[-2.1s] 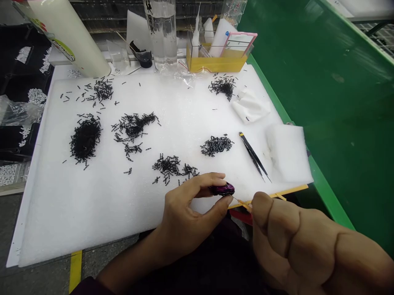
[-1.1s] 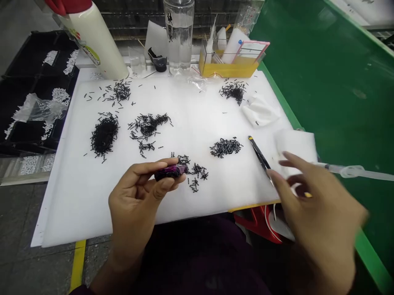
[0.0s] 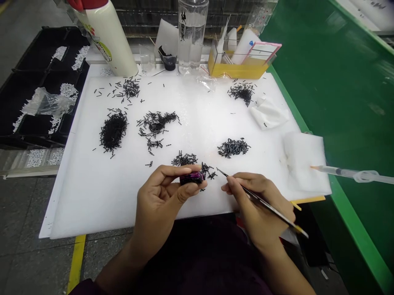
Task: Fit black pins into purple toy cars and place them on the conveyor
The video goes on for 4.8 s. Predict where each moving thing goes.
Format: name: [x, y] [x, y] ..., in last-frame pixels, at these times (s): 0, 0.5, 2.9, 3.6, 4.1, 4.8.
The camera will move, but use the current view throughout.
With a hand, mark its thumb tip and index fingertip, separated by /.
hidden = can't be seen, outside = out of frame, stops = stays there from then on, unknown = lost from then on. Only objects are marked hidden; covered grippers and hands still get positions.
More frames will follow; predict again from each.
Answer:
purple toy car: [192, 178] [223, 181] [220, 181] [220, 177] [222, 180] [223, 186]
black tweezers with yellow end: [263, 203] hidden hidden [271, 182] [297, 200] [308, 228]
left hand: [200, 180]/[192, 174] [230, 189]/[229, 175] [224, 178]/[222, 176] [228, 178]/[221, 172] [232, 183]/[225, 174] [229, 190]/[230, 180]

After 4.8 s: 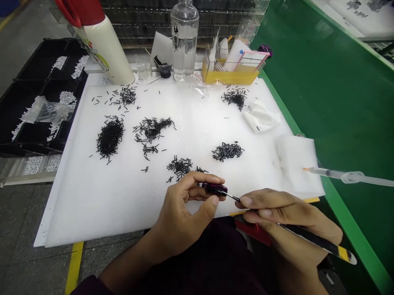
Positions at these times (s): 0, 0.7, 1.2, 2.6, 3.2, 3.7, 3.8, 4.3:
purple toy car: [215, 189] [215, 189] [215, 189] [223, 190] [230, 197] [226, 200] [225, 202] [244, 224]
black tweezers with yellow end: [291, 229] [290, 229] [289, 234] [284, 233] [302, 238] [285, 276] [294, 277] [299, 247]
left hand: [220, 194]/[221, 184] [216, 185]/[220, 183] [217, 186]/[220, 185] [227, 196]/[229, 180] [227, 199]/[240, 191] [235, 199]/[235, 195] [235, 200]/[235, 195] [250, 220]/[254, 209]
right hand: [241, 213]/[259, 218] [243, 214]/[261, 218] [246, 212]/[251, 224] [232, 193]/[234, 192] [235, 197]/[246, 198] [236, 209]/[242, 200] [236, 208]/[242, 201] [241, 252]/[227, 217]

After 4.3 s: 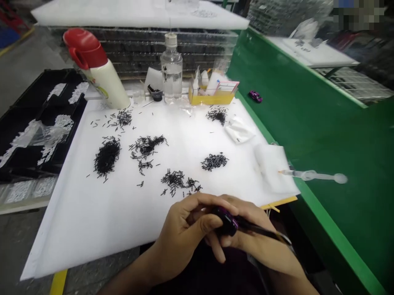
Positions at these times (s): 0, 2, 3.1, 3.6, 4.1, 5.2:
purple toy car: [224, 220] outside hidden hidden hidden hidden
purple toy car: [255, 97] [210, 192] [219, 194] [220, 195] [221, 196] [166, 180]
black tweezers with yellow end: [262, 231] [231, 176] [228, 174] stops
clear syringe with orange tip: [313, 175] hidden [325, 239] [318, 242] [313, 244] [298, 194]
left hand: [226, 215]/[230, 207] [209, 189]/[202, 183] [219, 195]/[221, 186] [218, 199]/[221, 188] [218, 200]/[222, 188] [167, 178]/[164, 175]
right hand: [222, 243]/[212, 217] [234, 176]/[227, 173] [362, 251]/[312, 260] unknown

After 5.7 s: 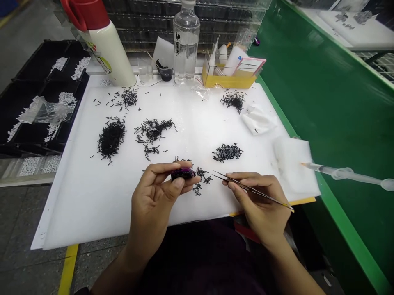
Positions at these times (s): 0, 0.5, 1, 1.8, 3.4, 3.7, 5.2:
purple toy car: [183, 174] [185, 175] [203, 177] [204, 175] [188, 175] [202, 182] [212, 184]
black tweezers with yellow end: [254, 191] [248, 193] [261, 207] [268, 240] [241, 214] [265, 224] [253, 231]
left hand: [185, 172]/[181, 168] [188, 175]/[184, 170] [222, 192]/[202, 174] [218, 183]/[201, 171] [196, 181]/[186, 173] [216, 192]/[199, 179] [228, 198]/[213, 180]
right hand: [231, 184]/[243, 184] [227, 187]/[237, 190] [247, 196]/[260, 206] [237, 220]/[255, 225] [223, 208]/[231, 213] [244, 212]/[259, 221] [267, 250]/[260, 240]

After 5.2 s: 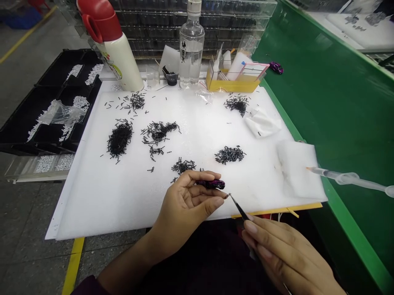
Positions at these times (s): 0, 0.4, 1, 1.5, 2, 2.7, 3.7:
purple toy car: [212, 184] [211, 183] [209, 184] [208, 186] [204, 183] [202, 182] [203, 179]
black tweezers with yellow end: [252, 231] [247, 231] [238, 232] [237, 233] [233, 227] hidden [267, 179]
left hand: [228, 198]/[214, 180] [226, 194]/[212, 180] [218, 189]/[207, 183] [216, 187]/[205, 184] [210, 184]/[202, 183] [207, 180]/[199, 181] [206, 185]/[197, 178]

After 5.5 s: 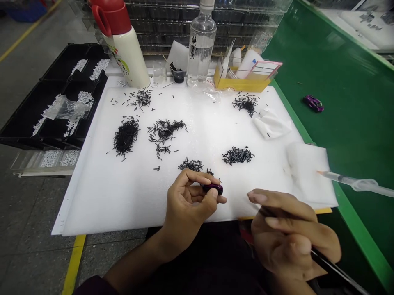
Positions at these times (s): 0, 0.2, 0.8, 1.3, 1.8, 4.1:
purple toy car: [212, 189] [214, 190] [213, 183] [231, 191] [236, 197] hidden
black tweezers with yellow end: [308, 250] [267, 252] [264, 249] [311, 262] [328, 235] hidden
left hand: [219, 187]/[208, 186] [221, 189]/[210, 187] [220, 188]/[222, 176] [235, 191]/[244, 185] [240, 196]/[248, 188] [291, 251]/[283, 205]
right hand: [289, 233]/[268, 215] [229, 200]/[226, 197] [229, 192]/[225, 189] [249, 195]/[245, 191] [248, 197]/[252, 184] unknown

